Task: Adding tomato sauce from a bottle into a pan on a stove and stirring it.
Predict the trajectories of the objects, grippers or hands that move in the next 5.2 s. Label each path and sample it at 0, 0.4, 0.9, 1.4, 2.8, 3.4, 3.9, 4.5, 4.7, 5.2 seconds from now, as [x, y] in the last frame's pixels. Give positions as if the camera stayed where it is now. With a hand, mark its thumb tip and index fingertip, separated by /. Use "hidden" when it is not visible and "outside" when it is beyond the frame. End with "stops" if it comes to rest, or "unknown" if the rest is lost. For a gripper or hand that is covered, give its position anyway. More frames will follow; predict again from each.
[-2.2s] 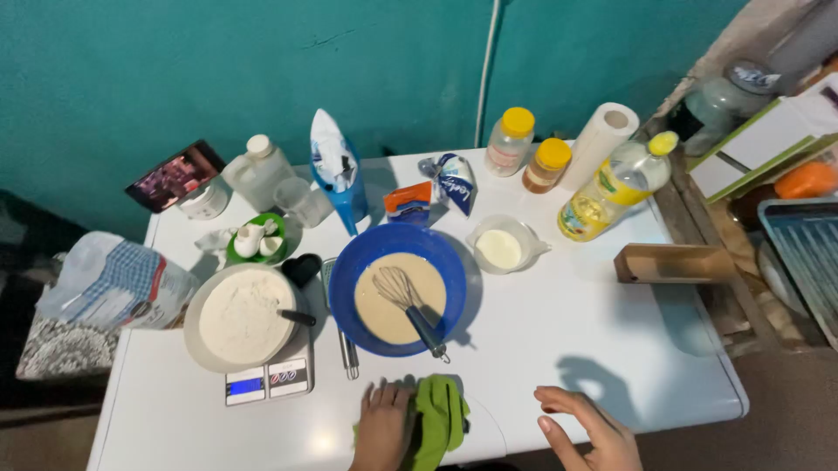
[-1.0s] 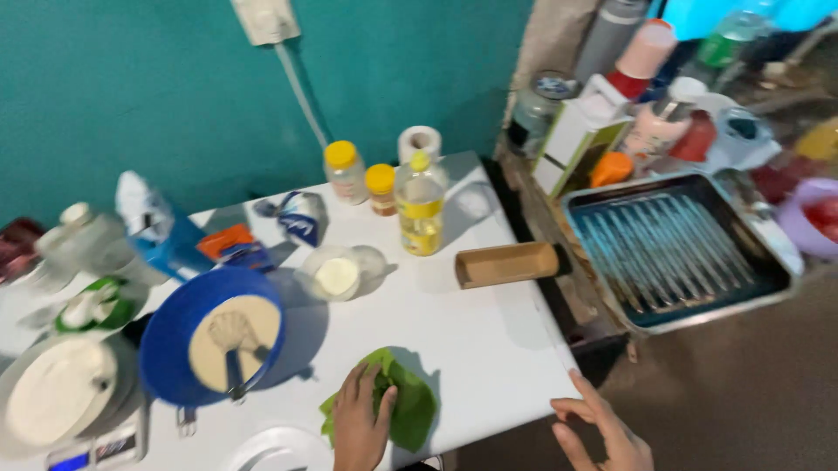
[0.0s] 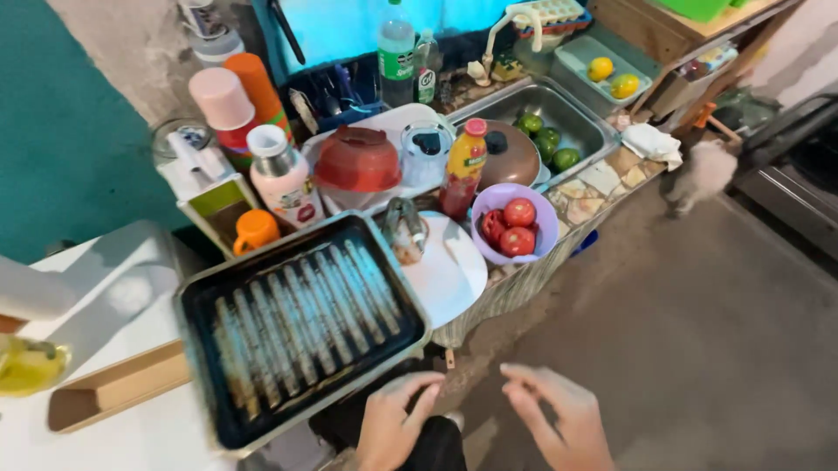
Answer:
tomato sauce bottle with yellow label: [463, 171] [463, 171] [562, 214] [571, 211] [579, 204] [583, 205] [584, 208] [582, 199] [578, 199] [571, 201]
red bottle cap: [475, 127] [475, 127] [554, 211] [554, 209] [564, 198] [567, 199] [568, 200] [571, 175] [600, 161] [677, 175]
left hand: [439, 394]/[440, 384] [493, 294]/[467, 268] [549, 234]/[520, 215] [559, 233]/[531, 212] [564, 222]/[529, 205] [565, 226]/[531, 208] [570, 230]/[534, 210] [566, 228]/[531, 208] [567, 232]/[528, 212] [568, 238]/[502, 217]
right hand: [512, 399]/[508, 374] [528, 213]/[536, 226] [519, 222]/[550, 212] [528, 233]/[548, 221] [540, 221]/[556, 213] [540, 221]/[564, 209] [542, 228]/[550, 199] [546, 213]/[550, 192] [576, 200]/[580, 186] [643, 198]/[633, 190]

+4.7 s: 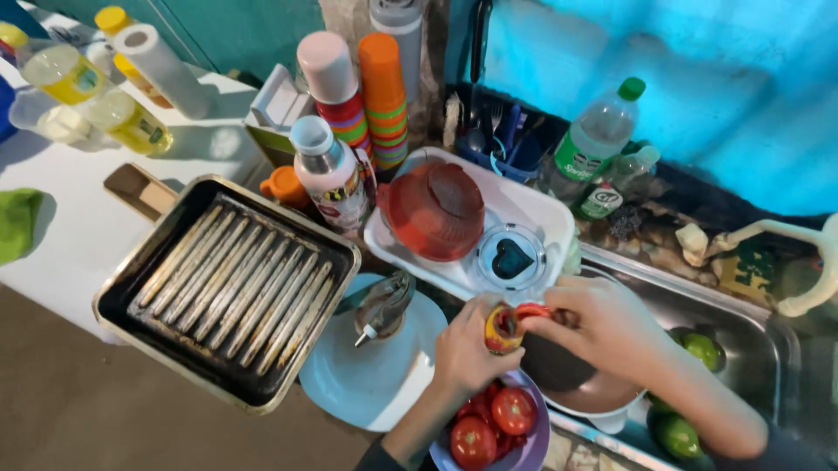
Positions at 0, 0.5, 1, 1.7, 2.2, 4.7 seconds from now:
tomato sauce bottle with yellow label: [501, 331] [495, 324] [466, 345] [302, 423] hidden outside
red bottle cap: [533, 313] [579, 409] [618, 440] [534, 382] hidden hidden
left hand: [517, 354]/[499, 300] [518, 361]/[475, 283] [503, 372]/[460, 302] [433, 376]/[408, 340] unknown
right hand: [526, 332]/[551, 322] [613, 401]/[604, 382] [628, 448]/[639, 437] [541, 387]/[552, 381] [451, 326]/[455, 327] outside

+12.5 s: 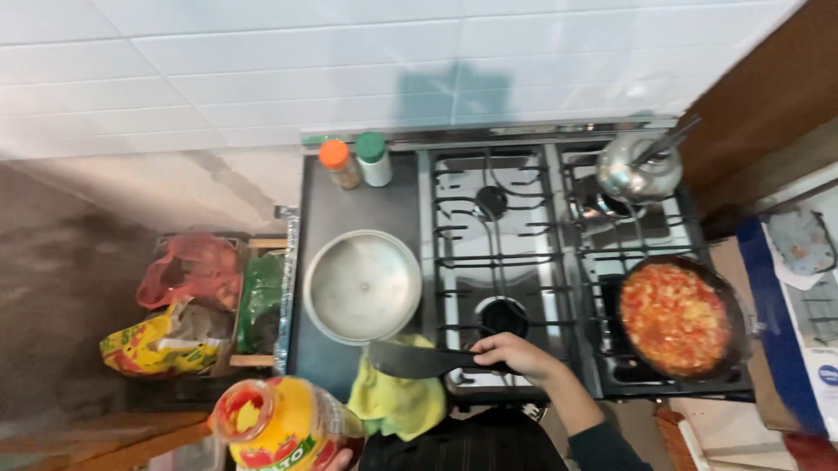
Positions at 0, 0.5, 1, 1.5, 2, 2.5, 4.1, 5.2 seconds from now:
tomato sauce bottle with yellow label: hidden [473, 446] [531, 442] [590, 438] outside [537, 401] [625, 273] [699, 241]
black spatula: [445, 360] [665, 409] [672, 387] [687, 376] [705, 375] [700, 353] hidden hidden
right hand: [478, 360]/[472, 362] [703, 452]/[692, 440] [692, 412]/[705, 397] [732, 418]/[717, 391] [750, 400]/[737, 383] [737, 350]/[733, 347] [655, 327]/[628, 271] [664, 277]/[646, 244]

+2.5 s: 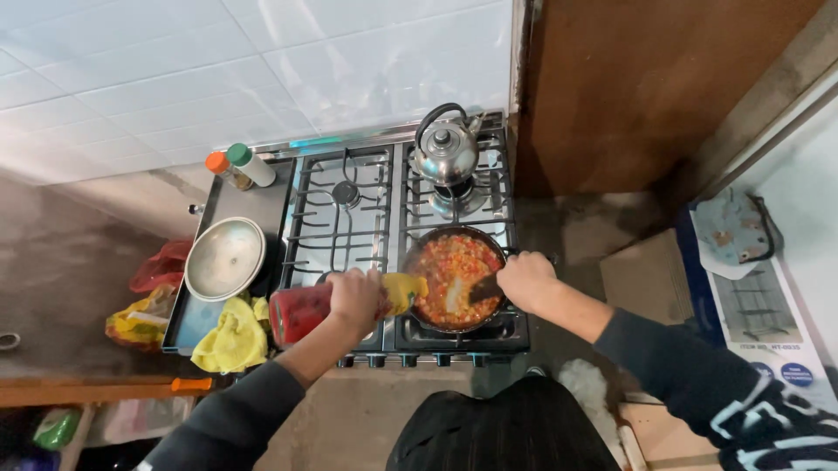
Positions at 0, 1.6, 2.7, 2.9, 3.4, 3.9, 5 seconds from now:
tomato sauce bottle with yellow label: [343, 305] [405, 217] [432, 193] [444, 216] [456, 222] [468, 223] [405, 219]
black spatula: [490, 287] hidden hidden hidden hidden hidden [522, 242]
left hand: [369, 311]/[367, 276] [447, 236]/[467, 196] [502, 254]/[451, 209] [485, 220]/[429, 190] [499, 233]/[431, 193] [514, 236]/[456, 190] [434, 221]/[370, 194]
right hand: [516, 286]/[518, 284] [438, 261]/[435, 219] [448, 224]/[442, 198] [450, 219]/[446, 187] [462, 237]/[454, 206] [472, 254]/[472, 211] [551, 249]/[535, 218]

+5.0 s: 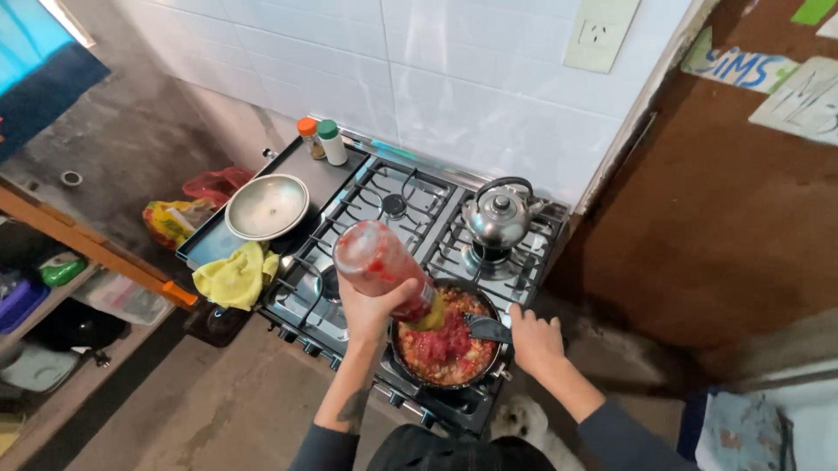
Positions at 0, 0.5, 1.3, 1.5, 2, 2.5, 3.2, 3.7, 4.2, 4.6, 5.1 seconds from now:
black spatula: [499, 332] [498, 339] [491, 343] [470, 377] [490, 332] [493, 328] [495, 334] [467, 366] [470, 349] [484, 352] [493, 363]
left hand: [415, 285]/[365, 242] [414, 280]/[371, 238] [409, 279]/[367, 239] [408, 283]/[368, 244] [406, 289]/[376, 243] [404, 280]/[376, 234] [410, 284]/[378, 242] [412, 277]/[365, 236] [413, 285]/[371, 243] [407, 288]/[367, 246] [413, 295]/[378, 253]
right hand: [525, 348]/[517, 313] [513, 365]/[506, 344] [517, 362]/[511, 351] [506, 396]/[492, 375] [516, 359]/[510, 343] [518, 345]/[515, 336] [523, 343]/[515, 336] [482, 380]/[488, 369] [480, 371]/[489, 354] [504, 360]/[499, 352] [521, 350]/[511, 347]

